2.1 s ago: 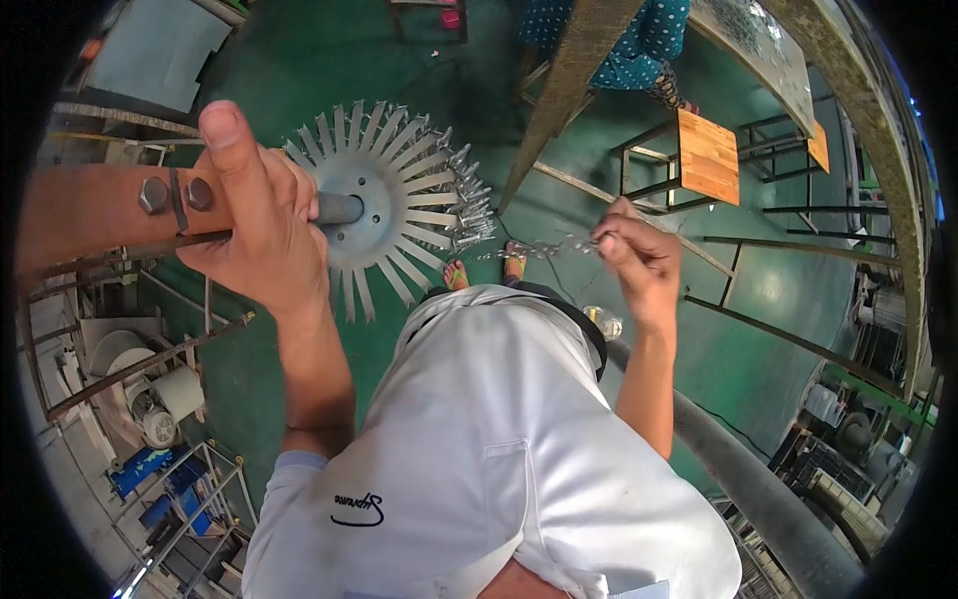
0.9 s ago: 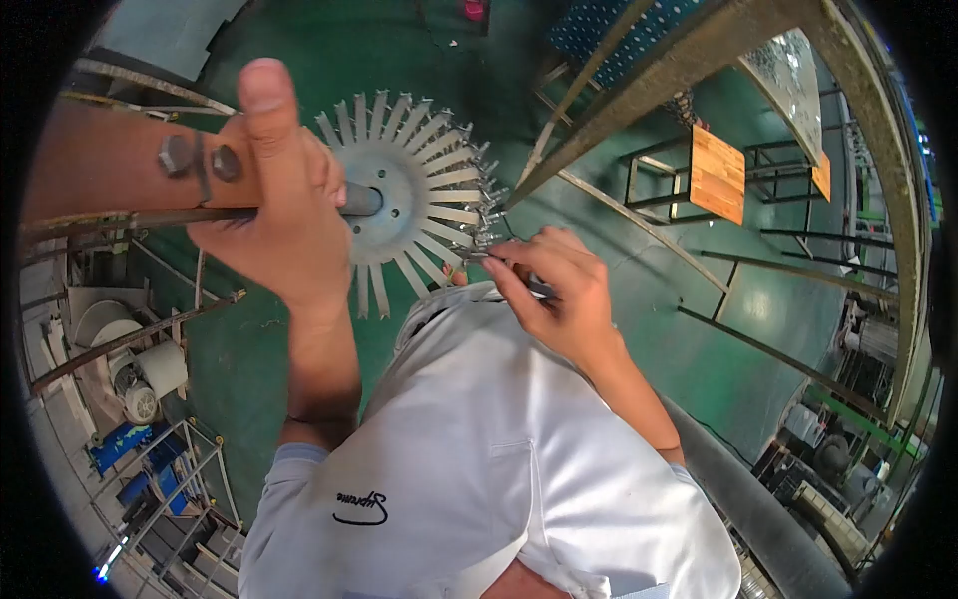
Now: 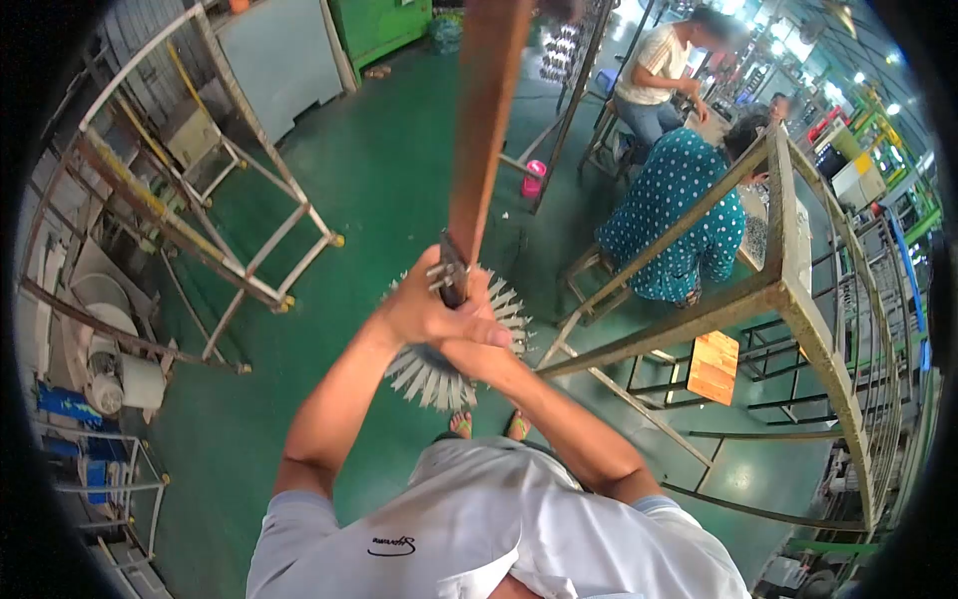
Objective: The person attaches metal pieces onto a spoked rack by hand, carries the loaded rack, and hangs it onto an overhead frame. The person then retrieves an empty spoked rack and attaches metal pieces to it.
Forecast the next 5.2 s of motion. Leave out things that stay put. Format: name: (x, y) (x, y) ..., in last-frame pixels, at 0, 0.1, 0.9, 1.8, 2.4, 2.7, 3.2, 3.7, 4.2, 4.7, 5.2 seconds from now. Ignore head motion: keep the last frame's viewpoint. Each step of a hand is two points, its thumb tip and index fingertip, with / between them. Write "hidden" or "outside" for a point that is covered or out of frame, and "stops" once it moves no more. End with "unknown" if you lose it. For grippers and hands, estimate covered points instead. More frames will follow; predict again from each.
spoked metal rack with copper hook: (452, 337) (436, 313) (379, 137) (384, 26) outside outside outside outside outside outside outside
left hand: (505, 321)/(460, 319) (479, 274)/(433, 293) (384, 104)/(359, 130) (385, 14)/(373, 24) outside outside outside outside outside outside outside
right hand: (428, 321)/(432, 265) (407, 310)/(406, 256) (521, 410)/(527, 415) (492, 191)/(489, 195) (462, 130)/(464, 137) (476, 44)/(478, 51) (488, 45)/(490, 52) outside outside outside outside

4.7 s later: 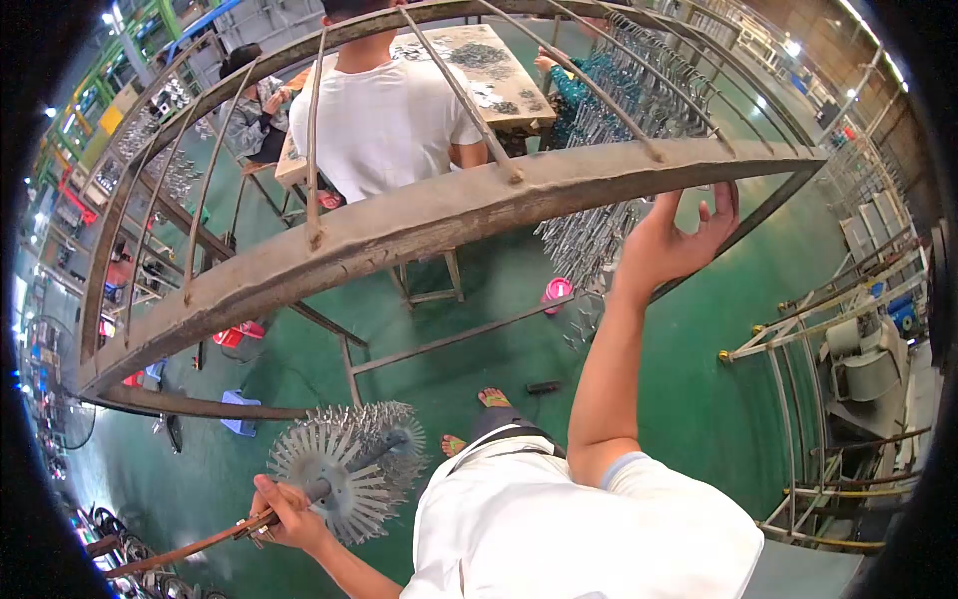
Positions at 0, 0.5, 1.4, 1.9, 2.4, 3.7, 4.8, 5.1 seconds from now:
spoked metal rack with copper hook: (322, 488) (306, 468) (313, 467) (311, 469) (303, 461) (305, 469) (309, 463) (308, 459)
string of small metal pieces: hidden hidden (636, 136) (586, 143) (485, 273) (373, 424) stops
left hand: (256, 479)/(286, 508) (238, 455)/(269, 484) (244, 455)/(275, 484) (245, 456)/(273, 486) (243, 456)/(271, 478) (252, 465)/(284, 499) (262, 466)/(284, 486) (254, 459)/(280, 481)
right hand: (682, 175)/(719, 174) (687, 167)/(691, 152) (671, 133)/(689, 127) (626, 90)/(636, 86) (526, 212)/(519, 201) (383, 423)/(376, 419) (383, 426)/(380, 423) (381, 424)/(372, 418)

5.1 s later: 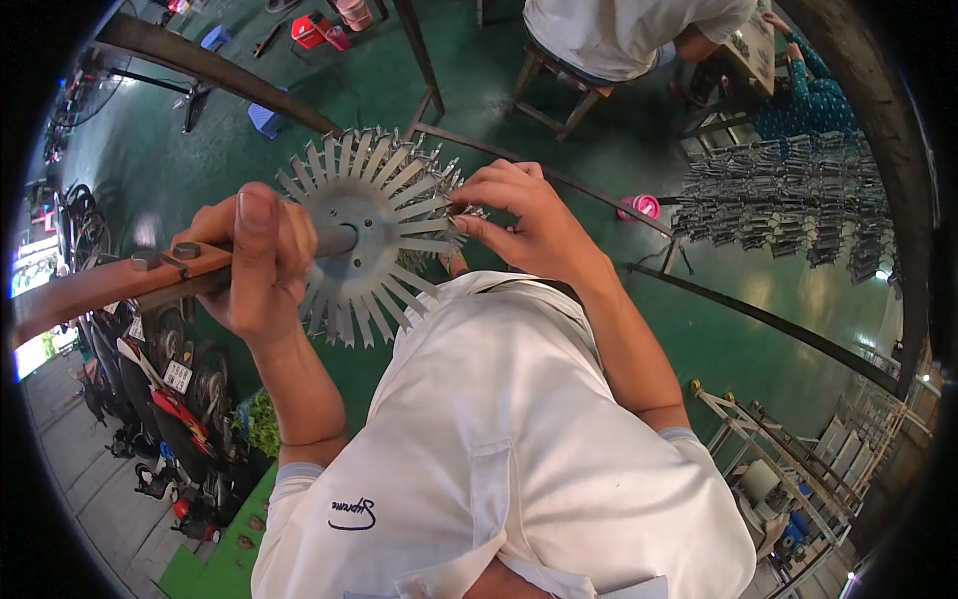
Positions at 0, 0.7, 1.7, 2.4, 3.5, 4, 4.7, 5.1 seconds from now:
spoked metal rack with copper hook: (346, 238) (358, 255) (347, 222) (343, 210) (323, 211) (339, 204) (361, 234) (368, 225)
string of small metal pieces: hidden hidden (831, 157) (814, 153) (662, 149) (512, 205) (472, 224) (476, 221)
left hand: (242, 198)/(269, 255) (211, 186)/(243, 269) (230, 157)/(246, 222) (231, 159)/(246, 223) (240, 149)/(264, 222) (236, 148)/(267, 224) (247, 177)/(284, 258) (254, 159)/(289, 250)
right hand: (465, 226)/(459, 211) (831, 145)/(840, 145) unknown

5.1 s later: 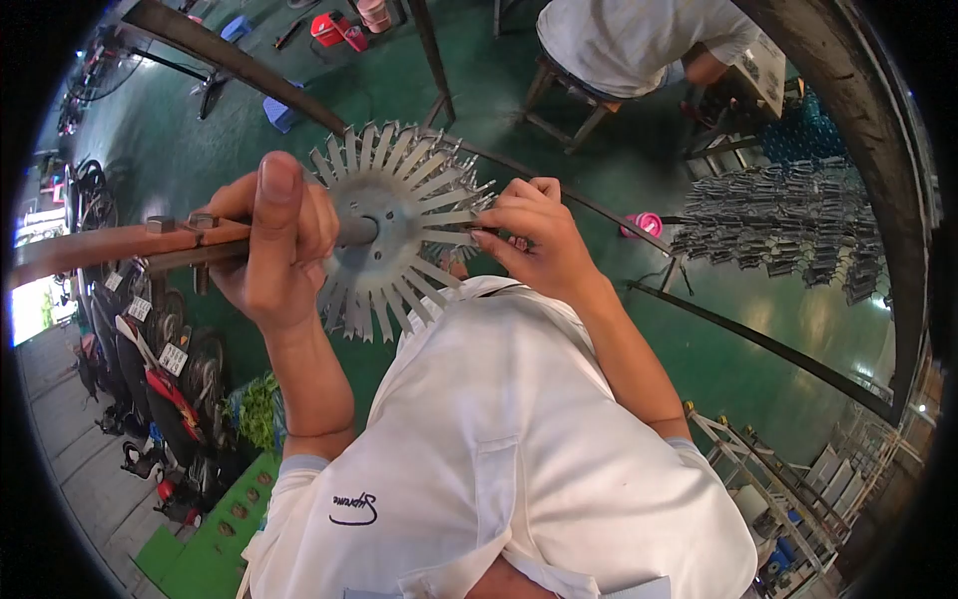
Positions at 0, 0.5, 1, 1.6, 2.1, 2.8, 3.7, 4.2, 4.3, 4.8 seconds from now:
spoked metal rack with copper hook: (367, 229) (380, 266) (377, 246) (376, 234) (377, 227) (384, 220) (385, 208) (369, 201) (358, 200) (356, 200)
string of small metal pieces: hidden hidden hidden (829, 199) (830, 200) (828, 188) (831, 169) (671, 164) (686, 159) (509, 218)
left hand: (268, 162)/(294, 246) (255, 205)/(271, 264) (257, 173)/(272, 241) (265, 158)/(280, 231) (275, 155)/(286, 228) (284, 144)/(294, 218) (295, 137)/(303, 209) (273, 135)/(295, 208) (269, 135)/(295, 211) (274, 122)/(306, 198)
right hand: (480, 242)/(478, 228) (770, 152)/(785, 146) unknown

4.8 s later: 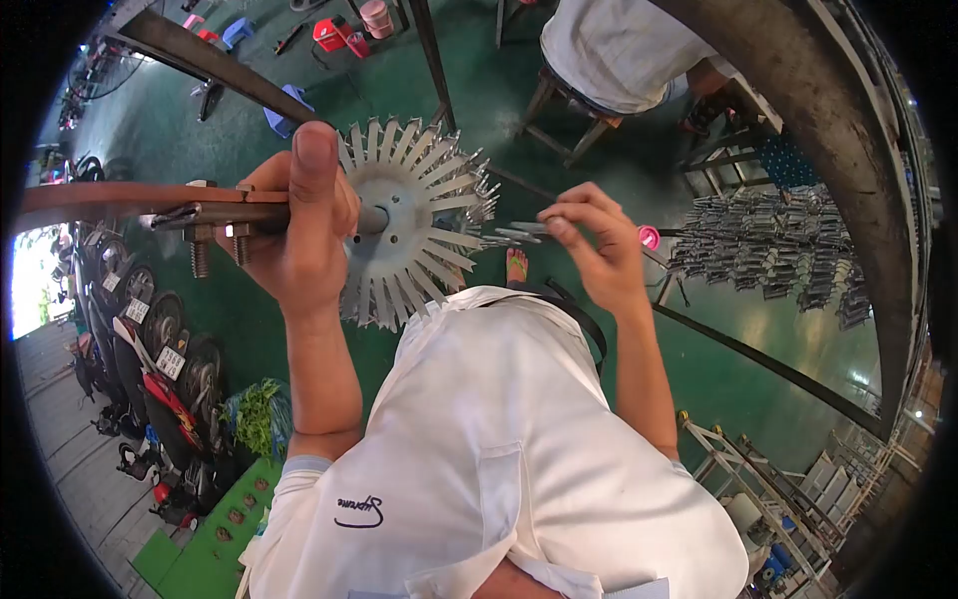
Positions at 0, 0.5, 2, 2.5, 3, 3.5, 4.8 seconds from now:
spoked metal rack with copper hook: (376, 219) (380, 226) (425, 212) (425, 204) (419, 207) (421, 198) (418, 198)
string of small metal pieces: (515, 234) (482, 247) hidden hidden hidden hidden hidden
string of small metal pieces: hidden hidden (812, 212) (821, 188) (835, 184) (662, 194) (490, 238)
left hand: (297, 139)/(326, 214) (300, 148)/(329, 220) (321, 113)/(326, 199) (328, 107)/(329, 193) (325, 119)/(330, 191) (311, 117)/(329, 198) (333, 105)/(354, 181)
right hand: (555, 225)/(549, 219) (496, 256)/(490, 248) (908, 172)/(923, 202) unknown

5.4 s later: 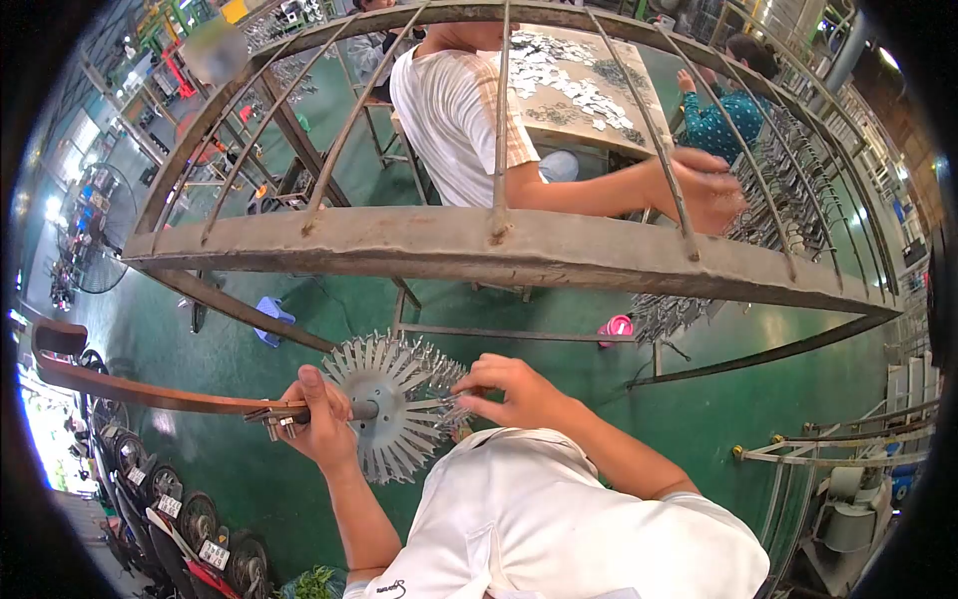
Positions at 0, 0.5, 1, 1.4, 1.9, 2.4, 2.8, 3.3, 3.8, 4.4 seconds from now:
string of small metal pieces: hidden hidden hidden hidden (703, 250) (697, 245) (692, 238) (691, 235) (693, 218) (642, 240)
left hand: (300, 370)/(326, 413) (305, 372)/(326, 413) (306, 374)/(328, 415) (308, 371)/(327, 412) (305, 369)/(326, 411) (302, 370)/(324, 409) (304, 371)/(325, 409) (308, 370)/(329, 405) (308, 372)/(326, 405) (310, 378)/(315, 396)
right hand: (468, 405)/(463, 393) (701, 217)/(717, 207) (664, 270)/(675, 255) (762, 137)/(778, 142) (783, 127)/(802, 130) (780, 126)/(798, 129) (768, 116)/(763, 131) (781, 116)/(792, 122) (789, 99)/(788, 100) (720, 144)/(723, 146)

